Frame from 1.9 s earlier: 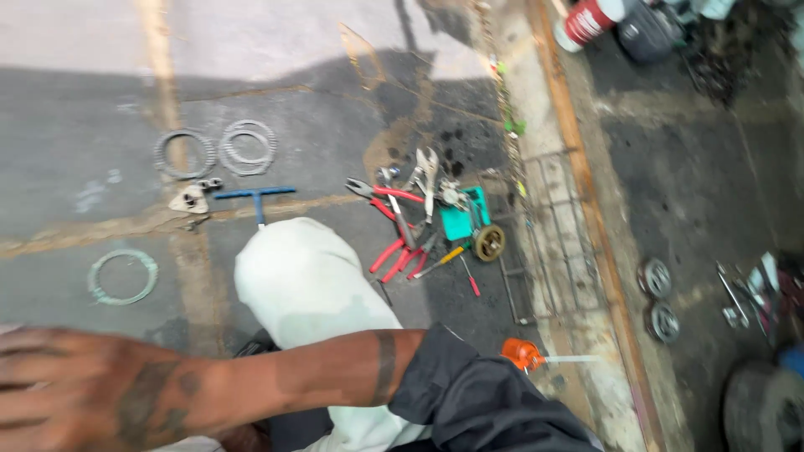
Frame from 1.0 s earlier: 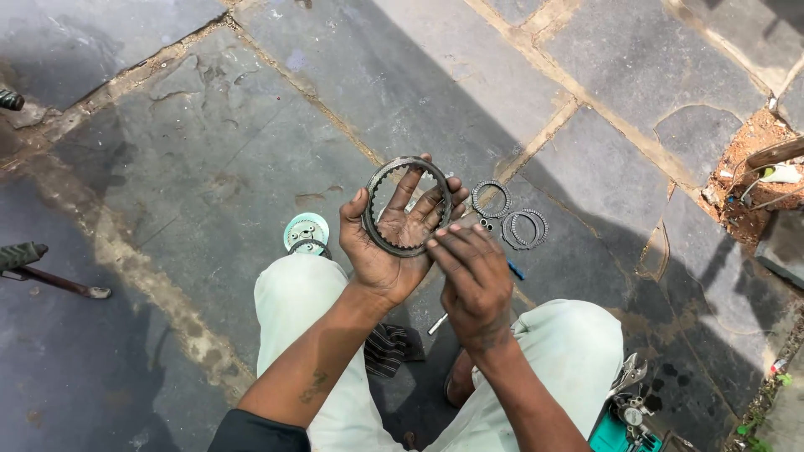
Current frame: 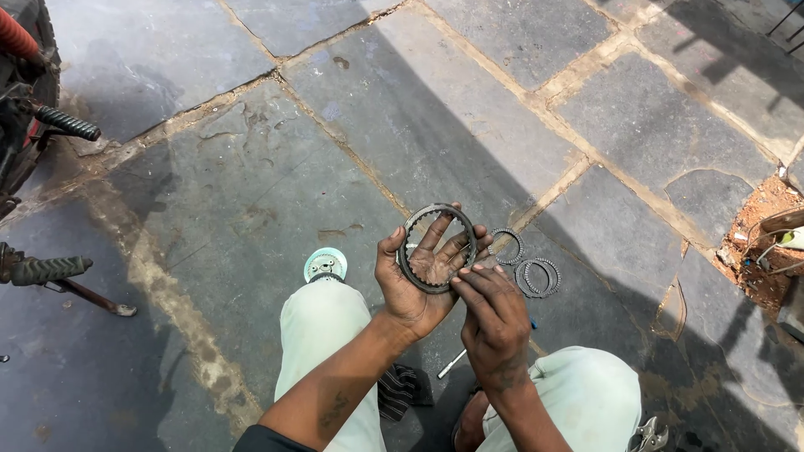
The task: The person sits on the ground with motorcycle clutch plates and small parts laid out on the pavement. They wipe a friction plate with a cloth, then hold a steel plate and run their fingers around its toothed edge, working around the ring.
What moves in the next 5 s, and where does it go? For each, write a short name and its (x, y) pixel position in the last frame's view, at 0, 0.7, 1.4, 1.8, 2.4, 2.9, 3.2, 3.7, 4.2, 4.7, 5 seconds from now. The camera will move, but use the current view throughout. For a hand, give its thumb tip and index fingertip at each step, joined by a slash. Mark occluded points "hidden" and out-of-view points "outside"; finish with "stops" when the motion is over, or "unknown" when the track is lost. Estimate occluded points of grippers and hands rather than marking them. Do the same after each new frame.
toothed steel clutch plate: (437, 247) (436, 244) (436, 243) (440, 242) (443, 249) (437, 244) (438, 245) (438, 246) (453, 259) (443, 247) (444, 248)
left hand: (395, 230)/(458, 209) (391, 227)/(456, 206) (393, 223)/(453, 207) (396, 223)/(456, 210) (400, 231)/(463, 207) (396, 228)/(455, 203) (397, 229)/(456, 204) (398, 231)/(461, 211) (406, 223)/(456, 201) (387, 222)/(447, 197) (399, 225)/(450, 196)
right hand: (466, 297)/(451, 281) (471, 292)/(456, 277) (491, 285)/(489, 275) (477, 293)/(475, 283) (455, 310)/(443, 293) (468, 302)/(458, 281) (461, 301)/(451, 284) (462, 306)/(451, 285) (504, 287)/(503, 274) (502, 291)/(502, 280) (477, 301)/(473, 289)

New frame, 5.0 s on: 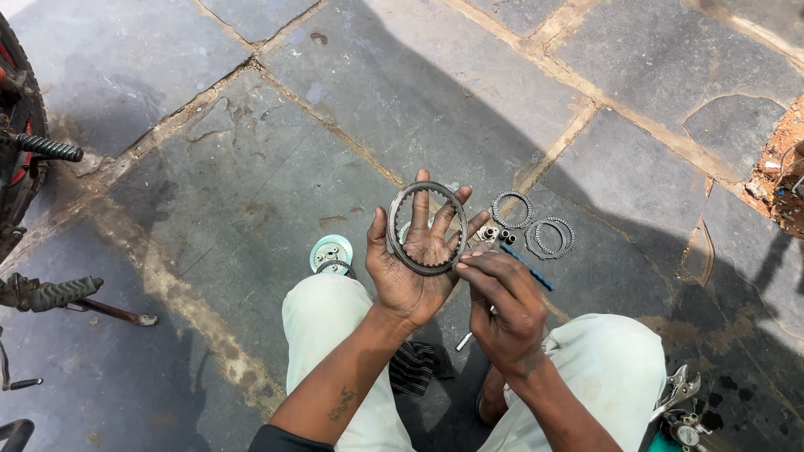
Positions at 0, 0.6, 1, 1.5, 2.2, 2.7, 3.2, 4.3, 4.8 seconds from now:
left hand: (376, 211)/(428, 171) (377, 218)/(440, 179) stops
right hand: (469, 276)/(461, 265) (451, 285)/(437, 270) (453, 285)/(438, 268) (460, 277)/(448, 261) (464, 281)/(449, 261) (454, 287)/(439, 269) (467, 277)/(452, 260) (468, 282)/(451, 267) (460, 281)/(445, 267)

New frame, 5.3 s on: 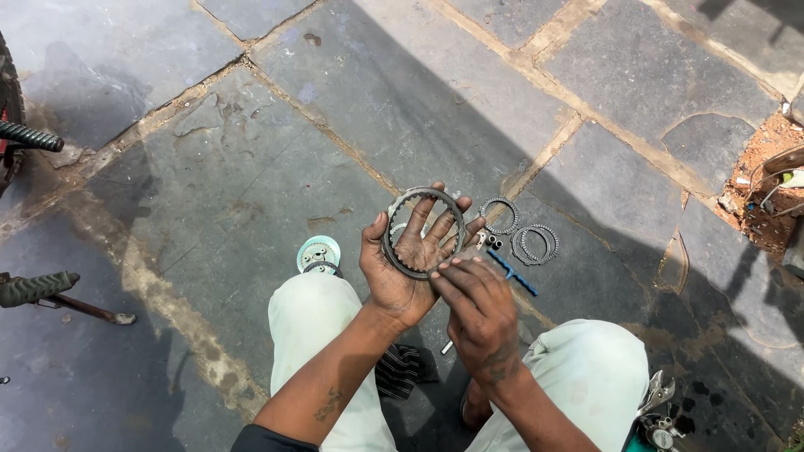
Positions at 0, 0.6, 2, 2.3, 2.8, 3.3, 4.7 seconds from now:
left hand: (378, 215)/(439, 185) (379, 216)/(441, 189) (388, 221)/(424, 177) (387, 224)/(441, 185) stops
right hand: (450, 289)/(435, 272) (455, 284)/(442, 268) (452, 289)/(440, 275) (456, 288)/(438, 274) (466, 279)/(450, 264) (451, 290)/(434, 277) (451, 292)/(434, 282)

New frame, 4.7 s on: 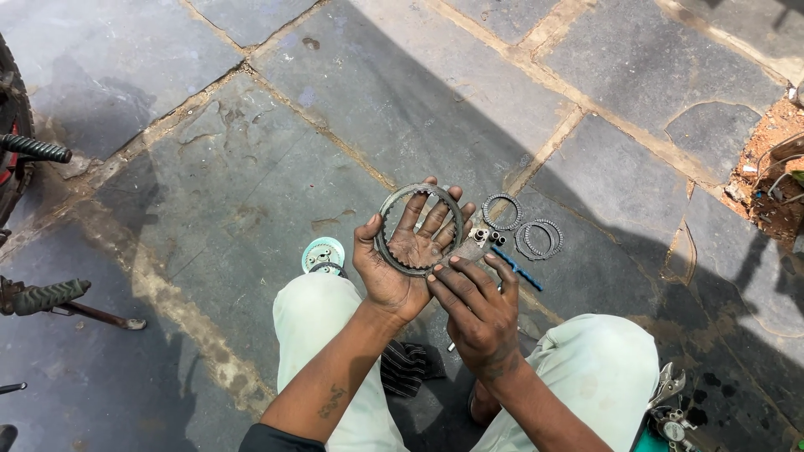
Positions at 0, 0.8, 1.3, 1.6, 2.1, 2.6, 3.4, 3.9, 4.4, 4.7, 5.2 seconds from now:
left hand: (375, 217)/(433, 182) (374, 215)/(433, 180) (385, 216)/(445, 190) (386, 217)/(450, 191) (375, 207)/(443, 188) (379, 207)/(431, 179) (381, 214)/(441, 182) stops
right hand: (450, 286)/(432, 276) (467, 272)/(450, 263) (461, 280)/(443, 269) (463, 274)/(450, 265) (489, 260)/(486, 251) (473, 270)/(465, 262) (465, 276)/(449, 261) (452, 289)/(435, 274) (466, 278)/(450, 260) (468, 276)/(452, 260) (452, 292)/(434, 277)

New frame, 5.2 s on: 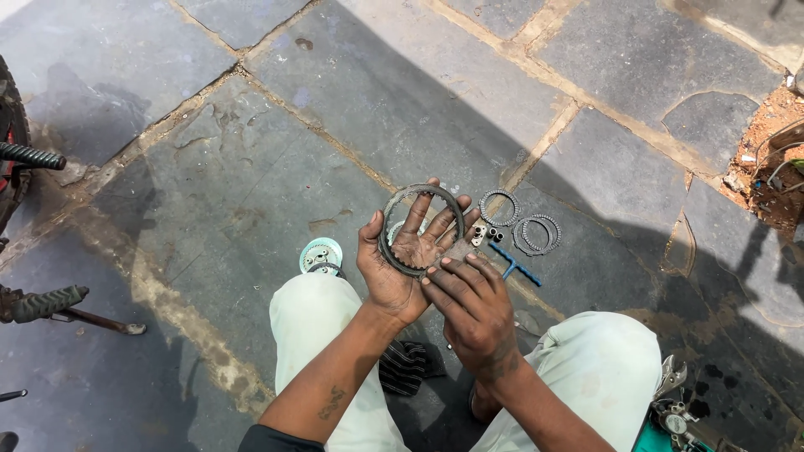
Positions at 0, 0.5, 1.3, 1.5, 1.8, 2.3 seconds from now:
right hand: (448, 290)/(429, 275) (460, 275)/(443, 263) (455, 280)/(439, 272) (468, 271)/(450, 259) (472, 265)/(458, 254) (479, 261)/(474, 251)

